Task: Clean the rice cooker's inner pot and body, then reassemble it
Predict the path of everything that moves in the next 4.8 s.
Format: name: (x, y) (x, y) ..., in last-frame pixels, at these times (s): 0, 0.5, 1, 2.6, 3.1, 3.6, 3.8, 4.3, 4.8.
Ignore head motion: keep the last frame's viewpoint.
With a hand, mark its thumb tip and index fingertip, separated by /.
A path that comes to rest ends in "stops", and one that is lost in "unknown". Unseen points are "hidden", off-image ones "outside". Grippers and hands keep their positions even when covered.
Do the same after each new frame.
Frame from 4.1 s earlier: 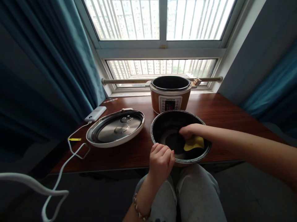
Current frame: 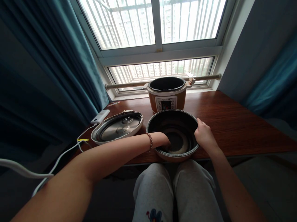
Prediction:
yellow cleaning cloth with black trim: hidden (170, 133) hidden (181, 143) (179, 147) (178, 152) (170, 147) (169, 130) (168, 118)
right hand: (199, 129)/(197, 119) (199, 129)/(197, 119) (199, 129)/(196, 119) (186, 150)/(181, 149) unknown

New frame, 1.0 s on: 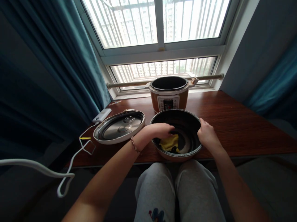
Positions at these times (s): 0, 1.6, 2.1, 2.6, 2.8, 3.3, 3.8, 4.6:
yellow cleaning cloth with black trim: hidden (183, 143) (181, 147) (180, 151) (172, 146) (171, 129) (171, 117) (166, 141)
right hand: (202, 129)/(199, 118) (188, 150)/(184, 148) unknown

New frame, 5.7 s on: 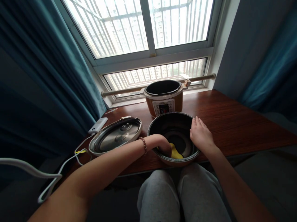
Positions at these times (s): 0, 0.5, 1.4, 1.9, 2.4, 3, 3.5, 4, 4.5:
yellow cleaning cloth with black trim: (174, 152) (172, 128) (174, 157) (158, 132) (165, 119) (154, 129) (156, 143) (190, 161) (189, 161)
left hand: (167, 159)/(167, 159) (175, 129)/(175, 126) (173, 155)/(169, 160) (160, 138)/(156, 141) (162, 124)/(160, 126) (153, 130)/(150, 134) (160, 155)/(161, 147) (188, 160)/(186, 156) (187, 162)/(183, 163)

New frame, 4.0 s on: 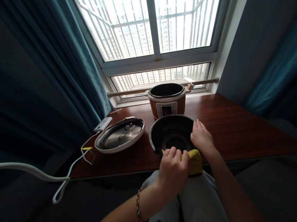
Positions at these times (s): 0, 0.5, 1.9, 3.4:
yellow cleaning cloth with black trim: (190, 161) (189, 161) (195, 146) (196, 139)
left hand: (189, 160)/(186, 156) (188, 162)/(184, 162) (176, 174)/(176, 153) (173, 161)/(177, 159)
right hand: (195, 131)/(195, 121) (196, 130)/(192, 122) (195, 142)/(199, 147) (192, 142)/(195, 147)

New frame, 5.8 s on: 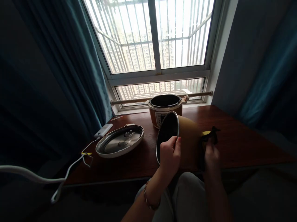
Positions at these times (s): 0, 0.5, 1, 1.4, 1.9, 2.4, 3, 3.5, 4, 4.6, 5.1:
gold inner pot with black interior: (180, 141) (179, 135) (176, 136) (174, 137) (174, 136) (175, 137) (174, 132) (173, 132) (174, 135) (171, 136) (172, 136)
yellow cleaning cloth with black trim: (207, 139) (201, 130) (199, 132) (189, 124) (183, 123) (179, 127) (191, 125) (179, 122) (191, 126) (185, 128) (197, 135)
left hand: (180, 138)/(180, 149) (169, 141)/(170, 150) (168, 148)/(169, 147) (169, 150)/(171, 150) (171, 154)/(174, 154) (170, 150)/(174, 155) (174, 138)/(176, 147) (173, 134)/(177, 137) (176, 153)/(177, 149) (173, 151)/(176, 153) (169, 152)/(170, 145)
right hand: (208, 138)/(200, 139) (200, 131)/(196, 134) (199, 134)/(195, 138) (182, 131)/(181, 128) (181, 119)/(181, 116) (171, 135)/(169, 128) (193, 132)/(194, 126) (178, 135)/(177, 128) (192, 133)/(194, 128) (185, 141)/(185, 137) (196, 142)/(196, 138)

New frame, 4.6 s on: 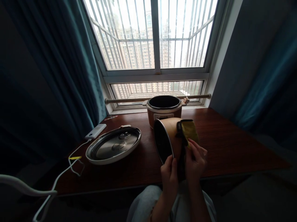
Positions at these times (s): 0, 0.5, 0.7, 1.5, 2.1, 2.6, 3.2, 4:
yellow cleaning cloth with black trim: (187, 133) (200, 142) (189, 145) (194, 150) (181, 148) (194, 144) (193, 143) (191, 149)
left hand: (175, 159)/(178, 161) (172, 161)/(172, 151) (171, 166)/(175, 160) (166, 152)/(167, 163) (165, 166)/(168, 160) (166, 166)/(168, 164) (165, 152)/(169, 156) (171, 163)/(172, 160)
right hand: (188, 148)/(187, 143) (199, 149)/(199, 145) (181, 155)/(181, 149) (195, 147)/(194, 145) (174, 157)/(172, 152) (196, 147)/(194, 145) (184, 153)/(185, 146) (185, 153)/(187, 147)

